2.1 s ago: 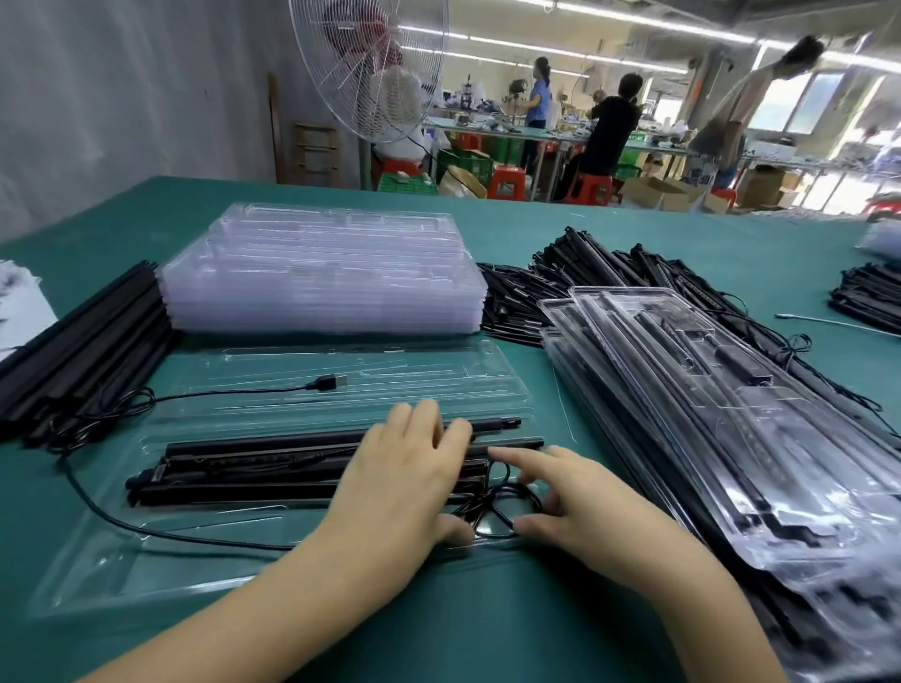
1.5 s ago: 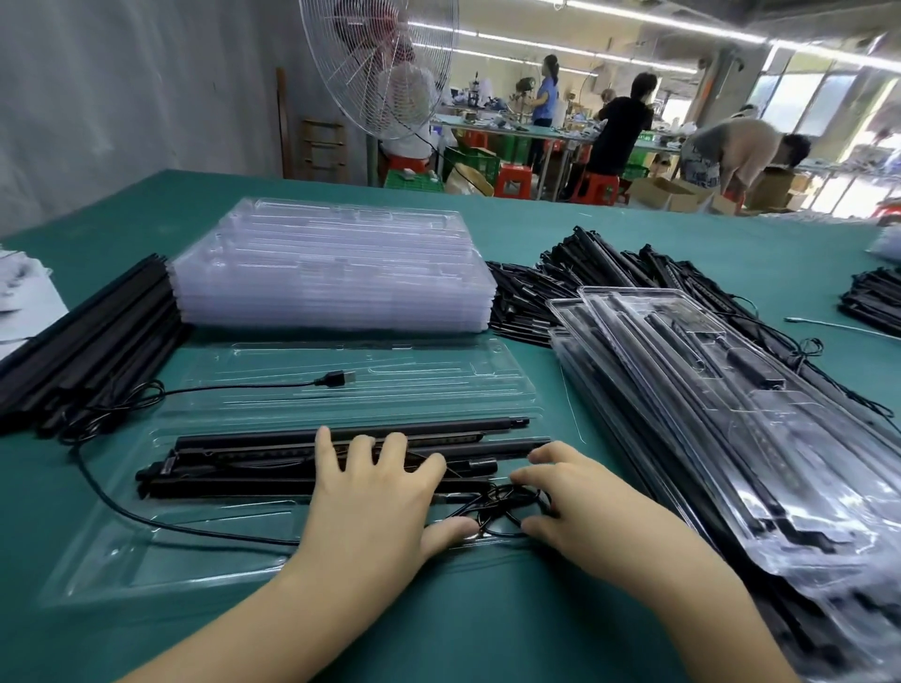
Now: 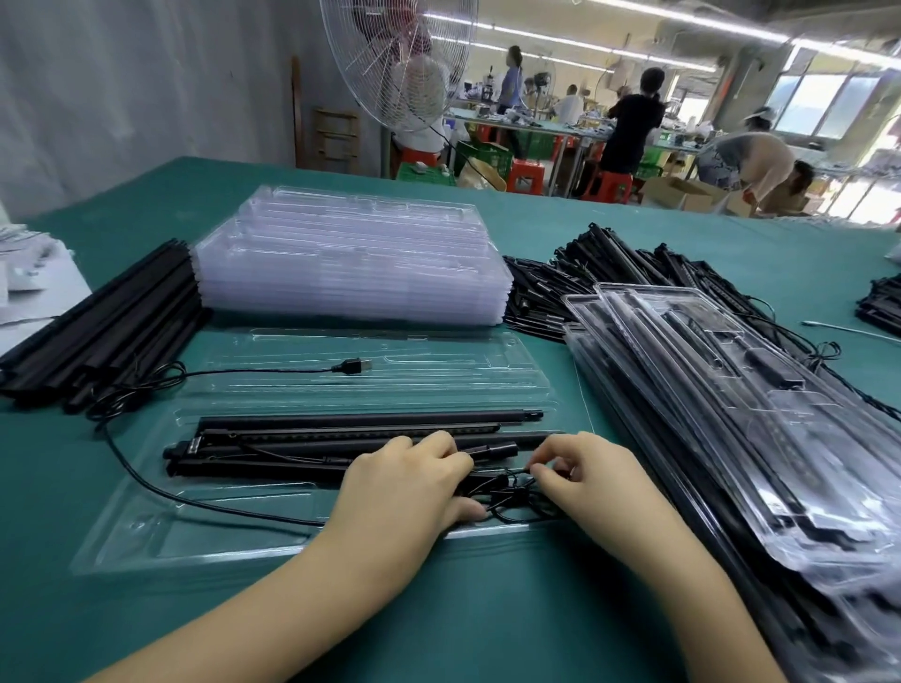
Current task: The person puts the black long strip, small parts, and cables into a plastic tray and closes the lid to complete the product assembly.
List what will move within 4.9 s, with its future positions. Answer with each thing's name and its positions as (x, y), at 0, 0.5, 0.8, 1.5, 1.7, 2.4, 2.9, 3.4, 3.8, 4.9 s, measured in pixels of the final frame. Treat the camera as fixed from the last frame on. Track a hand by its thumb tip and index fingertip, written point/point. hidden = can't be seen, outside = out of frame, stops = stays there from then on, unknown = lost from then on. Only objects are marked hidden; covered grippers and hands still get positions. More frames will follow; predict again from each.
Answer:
black USB cable with inline controller: (500, 496) (470, 503) (481, 505) (495, 502) (493, 502) (496, 501) (498, 499) (497, 503) (494, 508) (383, 521)
left hand: (500, 486)/(472, 438) (451, 454)/(480, 442) (488, 482)/(471, 443) (447, 483)/(469, 468) (455, 497)/(469, 472) (470, 502)/(483, 477) (460, 501)/(476, 478) (483, 482)/(509, 466) (488, 486)/(515, 481) (562, 634)/(488, 561)
right hand: (529, 458)/(524, 471) (497, 474)/(542, 497) (483, 479)/(542, 501) (550, 497)/(527, 485) (528, 472)/(494, 414) (535, 476)/(513, 418) (562, 487)/(526, 469) (534, 479)/(509, 427) (525, 483)/(496, 452) (494, 526)/(475, 483)

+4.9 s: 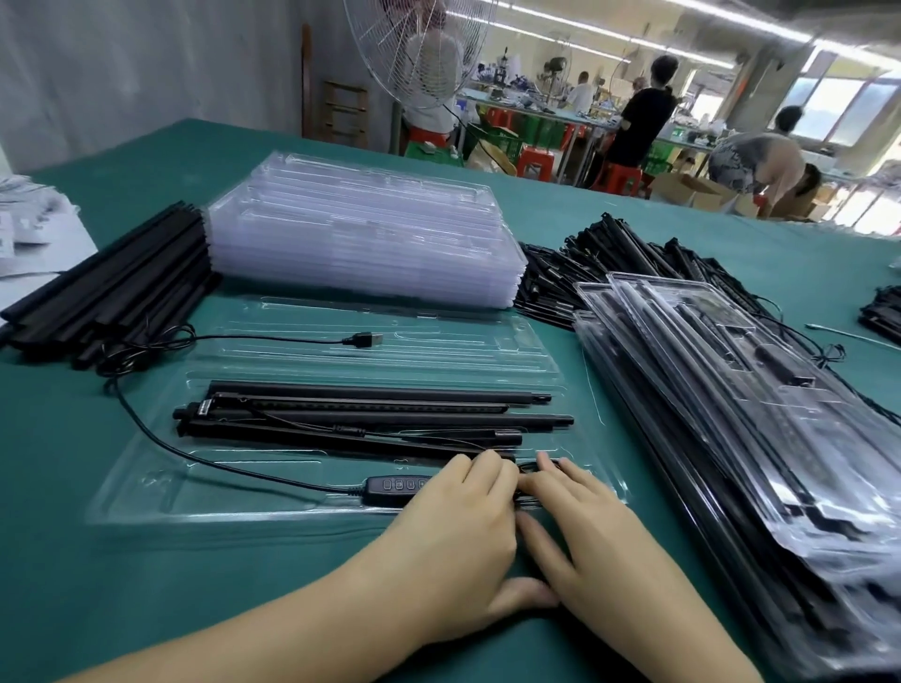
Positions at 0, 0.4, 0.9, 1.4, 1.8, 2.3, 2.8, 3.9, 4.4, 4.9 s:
clear plastic clamshell tray: (359, 411) (359, 411) (359, 411) (359, 411) (359, 411) (359, 411) (399, 409) (409, 420) (388, 446) (383, 451)
black USB cable with inline controller: (394, 490) (398, 487) (408, 487) (403, 493) (406, 491) (404, 489) (425, 501) (416, 509) (415, 501) (415, 501)
left hand: (569, 607)/(495, 535) (536, 581)/(471, 535) (345, 407)/(376, 409) (257, 340)/(246, 343) (20, 236)/(6, 219) (137, 289)/(136, 303) (212, 320)/(192, 316) (199, 242)/(203, 308) (374, 446)/(327, 380) (394, 475)/(412, 426)
right hand: (505, 501)/(487, 458) (506, 500)/(484, 463) (481, 464)/(529, 488) (475, 468)/(536, 477) (480, 465)/(542, 477) (472, 476)/(537, 467) (481, 483)/(541, 464) (501, 471)/(538, 496) (562, 503)/(520, 494) (626, 486)/(603, 511)

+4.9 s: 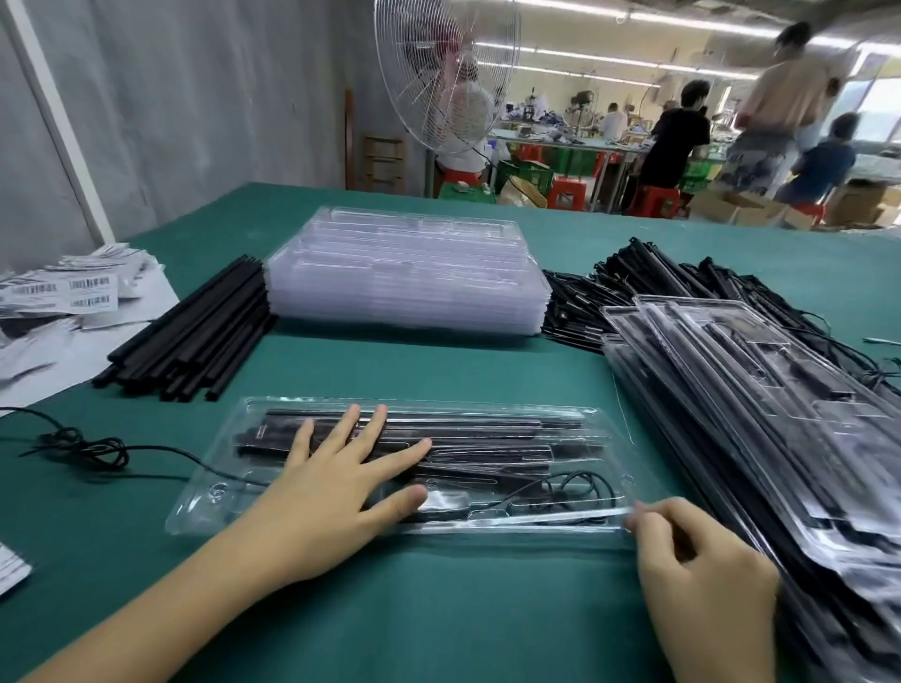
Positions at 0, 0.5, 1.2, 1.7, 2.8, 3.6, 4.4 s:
clear plastic clamshell tray: (415, 469) (404, 468) (418, 460) (426, 456) (432, 453) (429, 454) (419, 463)
left hand: (423, 489)/(442, 447) (425, 504)/(441, 443) (421, 535)/(433, 424) (430, 447)/(433, 409) (429, 444)/(434, 416) (423, 471)/(430, 415) (427, 528)/(440, 437)
right hand: (650, 504)/(627, 529) (605, 490)/(605, 463) (673, 484)/(665, 470) (623, 485)/(656, 477) (490, 478)/(532, 520) (516, 468)/(542, 432) (603, 543)/(593, 527)

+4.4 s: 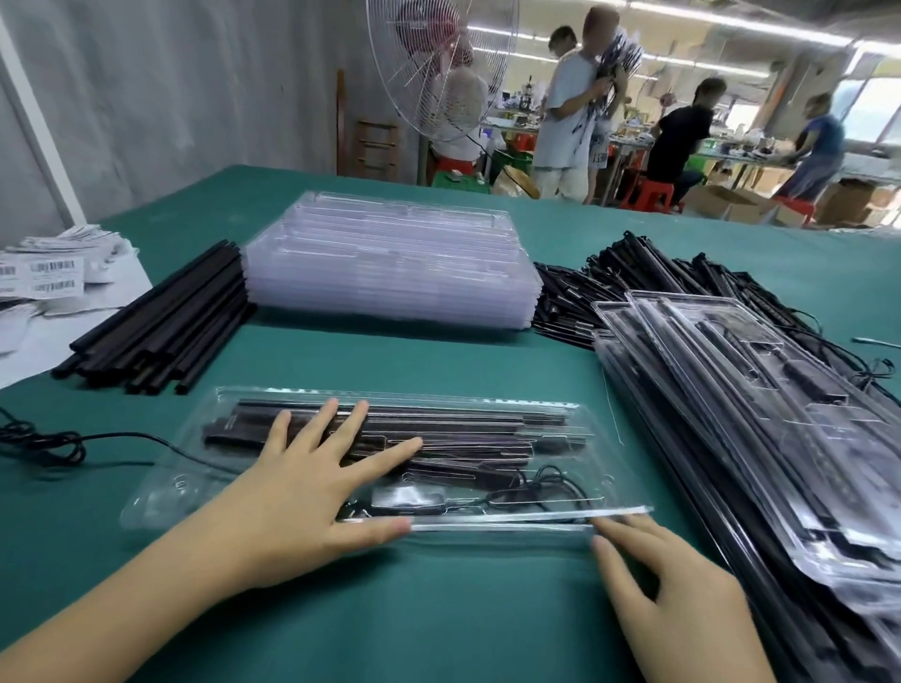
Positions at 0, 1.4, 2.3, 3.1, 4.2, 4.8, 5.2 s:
clear plastic clamshell tray: (401, 462) (373, 396) (378, 399) (393, 385) (429, 396) (446, 380) (441, 373)
black USB cable with inline controller: (408, 500) (383, 423) (383, 430) (397, 411) (451, 423) (449, 422) (439, 401)
left hand: (406, 535)/(424, 437) (361, 416)/(382, 364) (379, 466)/(391, 374) (394, 434)/(395, 360) (448, 445)/(438, 369) (432, 417)/(456, 455) (439, 389)/(445, 396)
right hand: (590, 549)/(581, 532) (540, 402)/(551, 426) (553, 423)/(557, 432) (481, 388)/(470, 402) (423, 413)/(438, 408) (434, 397)/(446, 405) (439, 377)/(443, 393)

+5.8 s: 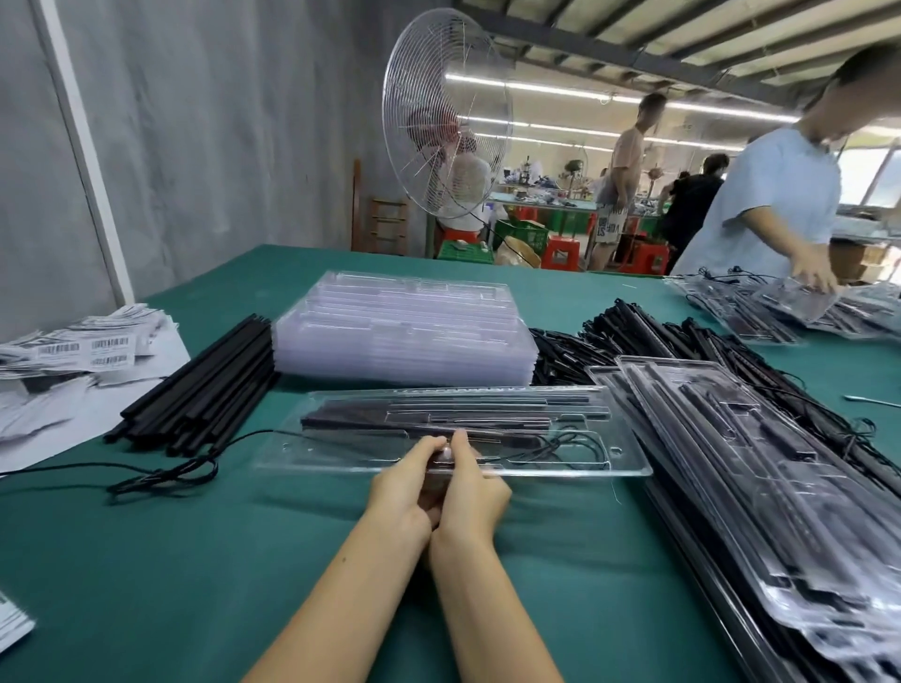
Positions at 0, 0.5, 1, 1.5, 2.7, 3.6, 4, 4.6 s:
clear plastic clamshell tray: (453, 430) (462, 425) (470, 440) (477, 438) (443, 432) (450, 430) (446, 435) (445, 438)
left hand: (453, 446)/(458, 452) (461, 451)/(469, 449) (453, 456)/(446, 452) (450, 457)/(441, 460) (449, 452)/(428, 452) (456, 447)/(448, 450) (448, 447)/(440, 451) (442, 442)/(440, 454)
right hand: (449, 431)/(437, 456) (444, 444)/(440, 458) (437, 452)/(436, 455) stops

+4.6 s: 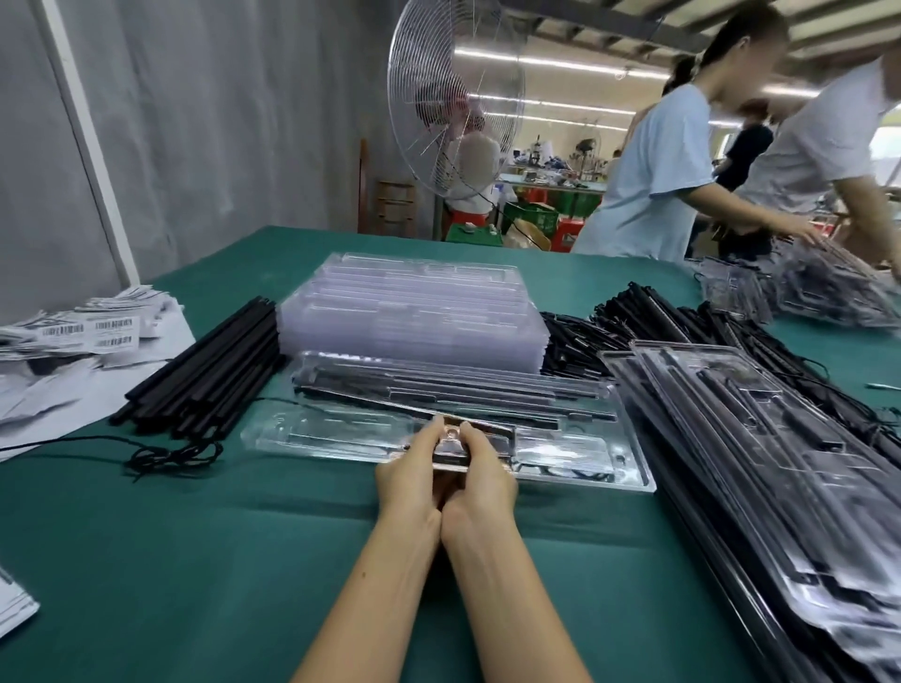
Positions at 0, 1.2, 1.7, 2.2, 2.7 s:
clear plastic clamshell tray: (453, 420) (397, 430) (401, 425) (410, 437) (417, 439)
black USB cable with inline controller: (449, 448) (398, 456) (397, 448) (417, 465) (413, 467)
left hand: (450, 424)/(448, 436) (381, 448)/(401, 449) (382, 441)/(397, 441) (305, 379)/(324, 391) (261, 401)/(241, 415)
right hand: (443, 429)/(445, 436) (550, 459)/(555, 456) (556, 438)/(559, 443) (580, 431)/(584, 423) (593, 453)/(578, 450)

